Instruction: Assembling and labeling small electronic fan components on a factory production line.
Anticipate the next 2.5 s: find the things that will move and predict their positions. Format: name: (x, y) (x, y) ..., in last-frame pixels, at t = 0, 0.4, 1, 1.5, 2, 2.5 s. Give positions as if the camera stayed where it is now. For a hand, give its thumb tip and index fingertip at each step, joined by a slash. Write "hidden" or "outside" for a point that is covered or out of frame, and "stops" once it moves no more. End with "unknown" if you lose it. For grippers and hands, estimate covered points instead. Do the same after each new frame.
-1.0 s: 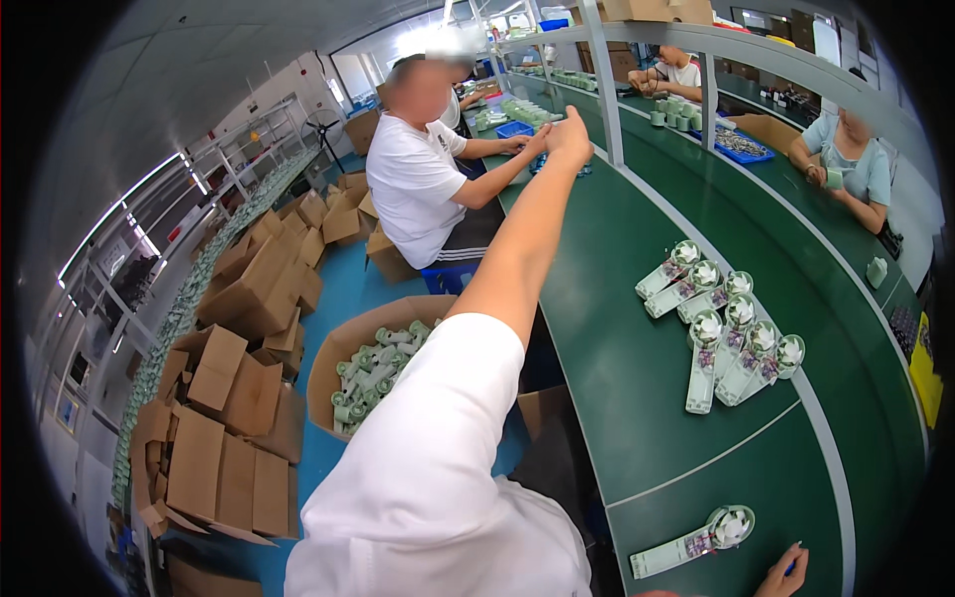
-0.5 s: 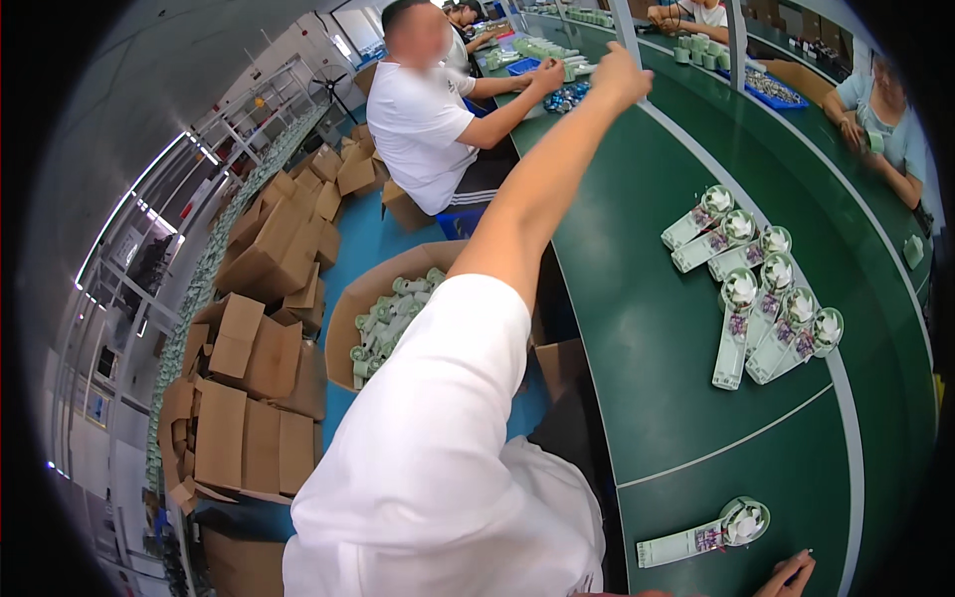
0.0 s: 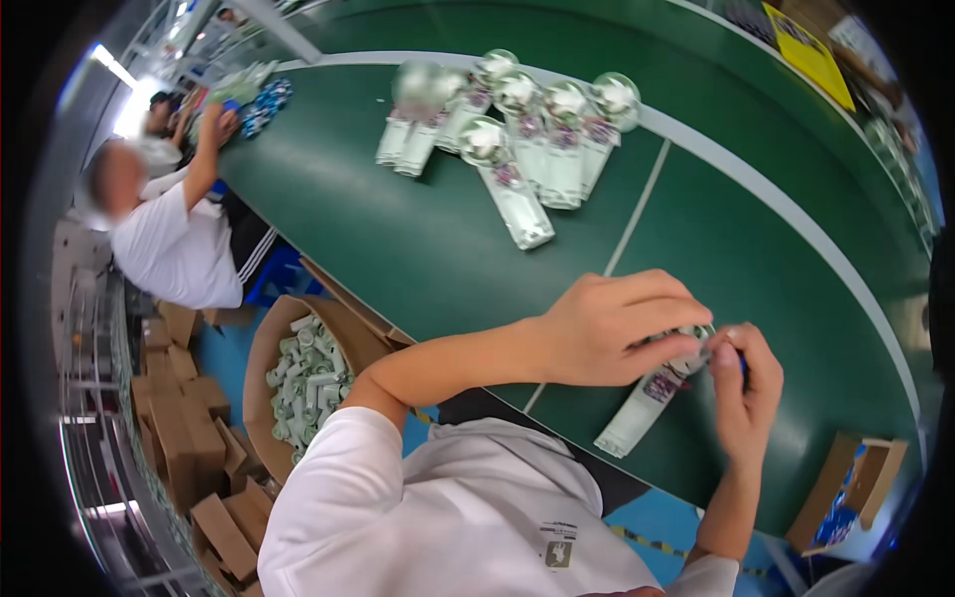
pale green handheld fan assembly: (662, 385) (662, 385) (662, 385) (669, 390) (680, 394) (694, 380)
small blue battery with wire lead: (742, 366) (716, 389) (732, 390) (704, 431) (702, 438) (722, 426)
left hand: (684, 347)/(703, 317) (688, 358)/(701, 345) (683, 380)/(691, 364) (657, 423)/(646, 381) (664, 422)/(654, 389) (672, 422)/(663, 393)
right hand: (722, 345)/(715, 343) (704, 362)/(700, 356) (707, 383)/(707, 375) (682, 413)/(688, 408) (689, 419)/(693, 412) (698, 408)/(703, 402)

